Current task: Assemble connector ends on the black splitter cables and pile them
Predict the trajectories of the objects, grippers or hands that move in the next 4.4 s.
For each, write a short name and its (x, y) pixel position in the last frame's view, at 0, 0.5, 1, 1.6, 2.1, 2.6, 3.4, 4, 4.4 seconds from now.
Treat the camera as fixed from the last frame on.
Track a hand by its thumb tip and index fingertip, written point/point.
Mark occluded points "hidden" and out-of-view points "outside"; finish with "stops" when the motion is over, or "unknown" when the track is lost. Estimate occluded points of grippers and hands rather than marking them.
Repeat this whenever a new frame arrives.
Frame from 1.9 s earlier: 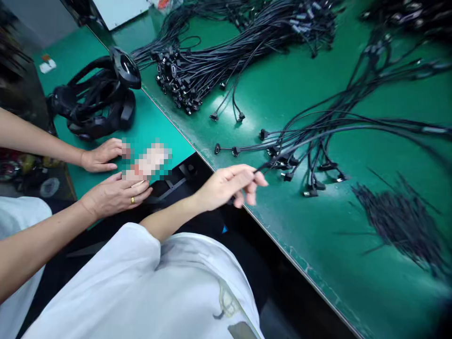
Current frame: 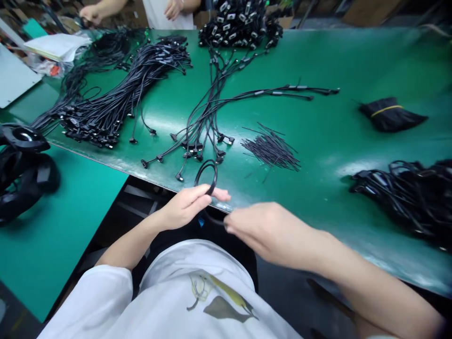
black splitter cable: (206, 179) (221, 185) (224, 190) (244, 193) (206, 204) (214, 191) (225, 173) (218, 177) (199, 197)
left hand: (212, 195)/(219, 201) (212, 180)/(216, 196) (212, 189)/(210, 210) (232, 200)/(232, 215) (207, 207)/(200, 213) (205, 194)/(199, 202) (220, 179)/(227, 174) (218, 185)/(224, 183) (211, 194)/(207, 198)
right hand: (232, 226)/(238, 236) (240, 175)/(236, 180) (244, 179)/(231, 185) (279, 161)/(243, 166) (206, 206)/(211, 207) (229, 192)/(226, 184) (232, 181)/(226, 182) (212, 196)/(205, 187) (207, 202)/(205, 197)

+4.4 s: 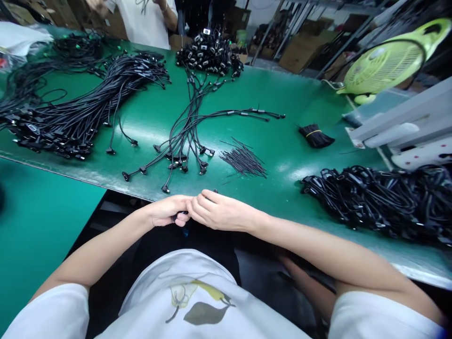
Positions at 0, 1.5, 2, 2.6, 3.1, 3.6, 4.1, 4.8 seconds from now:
black splitter cable: (189, 209) (194, 190) (204, 193) (219, 191) (395, 180) hidden hidden hidden
black splitter cable: hidden hidden hidden hidden hidden hidden (181, 148) (171, 102)
left hand: (201, 205)/(196, 209) (197, 186)/(210, 191) (206, 190)/(213, 191) (216, 196)/(218, 194) (196, 180)/(200, 157) (171, 170)/(172, 156) (170, 176)/(172, 166) (116, 160)/(124, 165)
right hand: (198, 214)/(194, 208) (198, 193)/(207, 205) (201, 191)/(211, 206) (222, 192)/(222, 186) (402, 194)/(407, 183) (295, 178)/(289, 170) (189, 126)/(181, 125) (226, 32)/(224, 47)

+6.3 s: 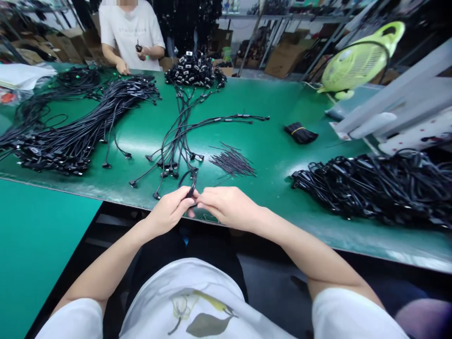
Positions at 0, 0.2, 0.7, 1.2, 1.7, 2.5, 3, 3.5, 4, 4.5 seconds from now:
black splitter cable: (191, 189) (197, 194) (193, 187) (197, 184) (199, 194) (205, 199) (209, 216) (181, 185) (190, 191) (213, 193)
left hand: (196, 198)/(200, 203) (196, 206)/(194, 211) (180, 178)/(182, 197) (177, 176)/(186, 193) (192, 191)/(193, 203) (211, 199)/(210, 213) (210, 202)/(218, 215) (188, 177)/(189, 186) (193, 182)/(195, 192) (214, 205)/(211, 209)
right hand: (198, 208)/(199, 212) (196, 197)/(201, 188) (211, 175)/(206, 190) (214, 175)/(208, 173) (200, 184)/(188, 176) (204, 179)/(201, 194) (213, 178)/(207, 186) (196, 198)/(203, 181) (193, 206)/(192, 207) (204, 184)/(201, 191)

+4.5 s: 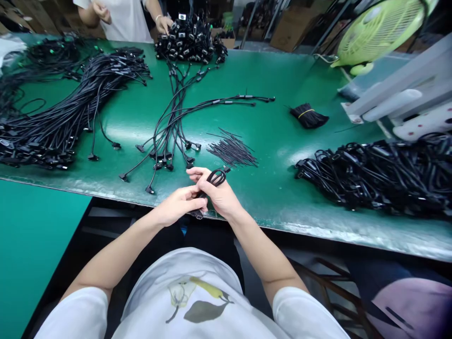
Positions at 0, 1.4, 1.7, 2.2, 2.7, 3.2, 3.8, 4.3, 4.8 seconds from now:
black splitter cable: (209, 188) (196, 180) (194, 181) (213, 181) (200, 203) (198, 197) (199, 207) (200, 210) (201, 205)
black twist tie: hidden (241, 163) (246, 162) (206, 186) hidden hidden hidden hidden hidden
left hand: (210, 202)/(207, 205) (198, 181)/(205, 181) (194, 183)/(203, 181) (212, 187)/(217, 180) (211, 202)/(206, 204) (204, 200)/(203, 205) (213, 211)/(206, 209) (211, 218)/(205, 216) (206, 210)/(200, 217)
right hand: (198, 179)/(195, 187) (245, 163)/(244, 164) (252, 159)/(249, 160) (212, 197)/(211, 200) (205, 206)/(202, 198) (201, 210)/(207, 206) (204, 210)/(205, 202) (204, 218)/(209, 212) (204, 217)/(195, 204)

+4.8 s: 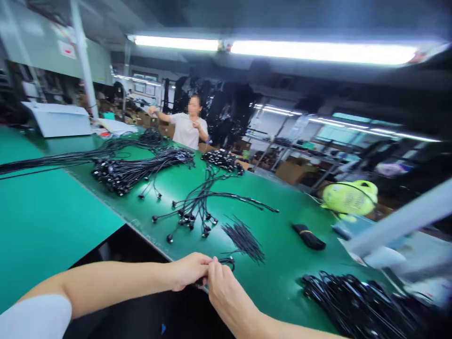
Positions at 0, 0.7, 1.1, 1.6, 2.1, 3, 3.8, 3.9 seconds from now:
black splitter cable: (215, 267) (208, 269) (207, 260) (202, 239) (196, 257) (212, 251) (201, 302) (206, 298)
left hand: (221, 271)/(213, 279) (201, 276)/(210, 283) (201, 265)/(208, 267) (199, 247)/(204, 247) (204, 251)/(194, 257) (206, 253)/(210, 267) (204, 329)/outside (206, 314)/outside
right hand: (215, 281)/(208, 267) (213, 279)/(209, 286) (203, 270)/(205, 275) (200, 247)/(198, 250) unknown

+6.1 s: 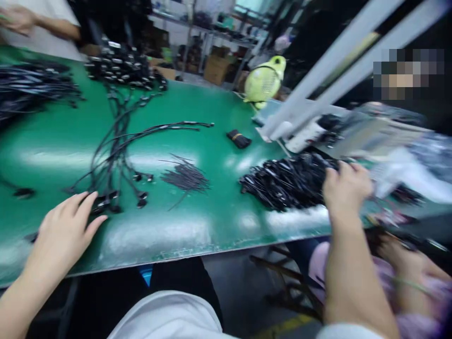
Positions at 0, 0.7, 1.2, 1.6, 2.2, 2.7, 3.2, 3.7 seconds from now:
black splitter cable: hidden (72, 148) (21, 103) (50, 116) (107, 142) (28, 141) (80, 174) (81, 194)
left hand: (103, 215)/(100, 188) (35, 198)/(49, 187) outside unknown
right hand: (324, 170)/(328, 165) (151, 184)/(141, 178) (98, 100)/(102, 108) unknown

